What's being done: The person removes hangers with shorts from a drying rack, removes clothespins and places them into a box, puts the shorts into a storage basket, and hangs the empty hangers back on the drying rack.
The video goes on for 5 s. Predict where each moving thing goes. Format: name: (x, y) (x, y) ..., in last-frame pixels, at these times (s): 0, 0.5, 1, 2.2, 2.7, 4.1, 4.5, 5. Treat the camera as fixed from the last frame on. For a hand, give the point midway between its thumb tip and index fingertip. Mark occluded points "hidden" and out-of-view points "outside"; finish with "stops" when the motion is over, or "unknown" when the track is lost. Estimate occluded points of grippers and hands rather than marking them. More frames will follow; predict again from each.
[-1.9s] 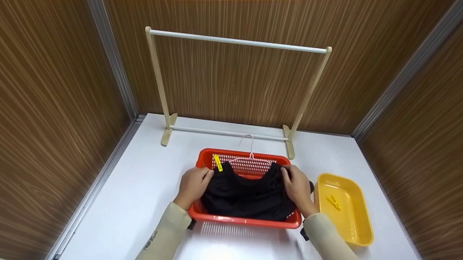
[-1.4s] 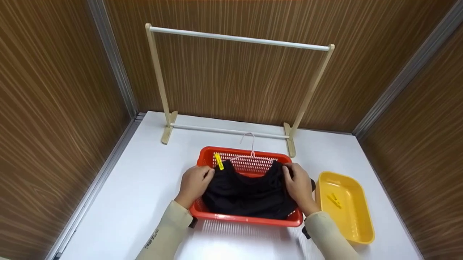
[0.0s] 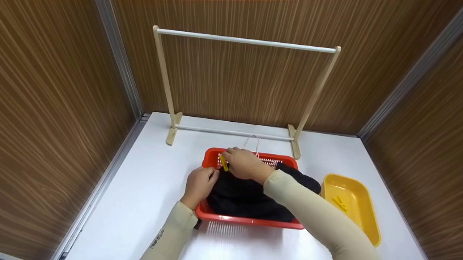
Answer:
yellow clothespin: (224, 164) (225, 165) (226, 169) (226, 169) (226, 168) (236, 159) (245, 156) (271, 158)
right hand: (230, 158) (233, 163) (237, 178) (232, 167) (233, 165) (244, 156) (252, 157) (280, 159)

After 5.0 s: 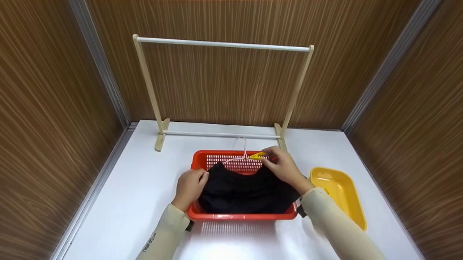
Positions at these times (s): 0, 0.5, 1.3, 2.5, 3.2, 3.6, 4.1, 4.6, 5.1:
yellow clothespin: (257, 155) (266, 164) (272, 171) (272, 176) (275, 177) (275, 177) (272, 179) (270, 177) (272, 175)
right hand: (265, 155) (274, 163) (280, 166) (279, 168) (280, 169) (280, 169) (277, 170) stops

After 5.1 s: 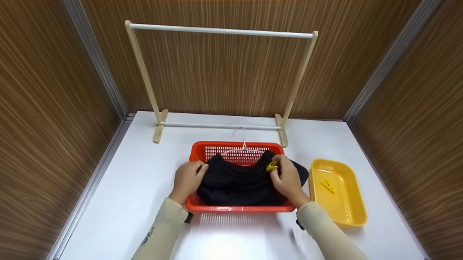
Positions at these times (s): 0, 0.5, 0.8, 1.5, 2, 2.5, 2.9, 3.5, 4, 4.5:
yellow clothespin: (272, 166) (273, 166) (272, 166) (274, 168) (273, 166) (284, 158) (316, 155) (327, 180) (328, 184) (325, 192)
right hand: (278, 163) (279, 162) (279, 161) (281, 163) (280, 160) (291, 153) (321, 151) (327, 177) (329, 182) (330, 181)

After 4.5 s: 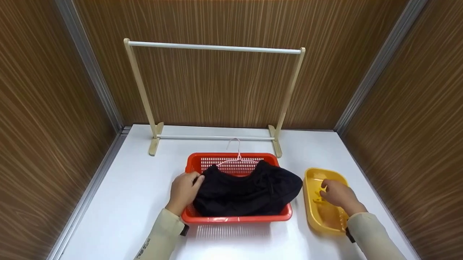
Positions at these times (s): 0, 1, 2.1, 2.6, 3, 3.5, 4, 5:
right hand: (324, 190) (277, 160) (272, 167) stops

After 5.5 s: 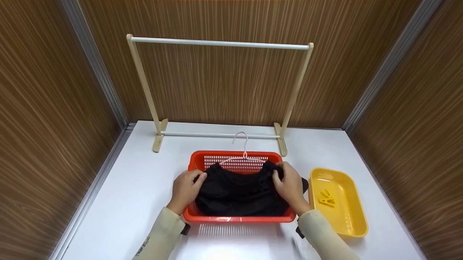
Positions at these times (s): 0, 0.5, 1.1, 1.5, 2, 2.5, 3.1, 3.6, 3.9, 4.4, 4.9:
black shorts: (242, 193) (243, 192) (242, 192) (242, 192) (243, 191) (243, 191) (237, 194) (233, 193) stops
pink wire hanger: (245, 157) (246, 157) (245, 157) (244, 158) (246, 158) (248, 161) (243, 165) (238, 162) (237, 162) (234, 161) (229, 158)
left hand: (210, 174) (210, 174) (210, 173) (210, 173) (210, 174) (214, 174) (221, 175) (209, 175) (206, 176) (202, 175) (198, 173)
right hand: (278, 166) (278, 166) (277, 166) (268, 167) (269, 167) (271, 169) (267, 171) (262, 171) (263, 173) stops

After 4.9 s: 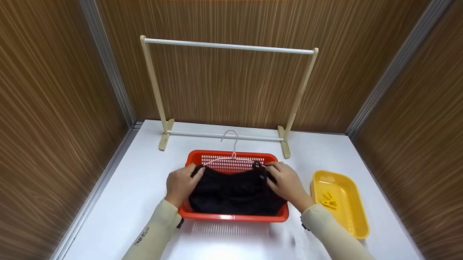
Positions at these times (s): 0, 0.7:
right hand: (269, 170) (281, 166)

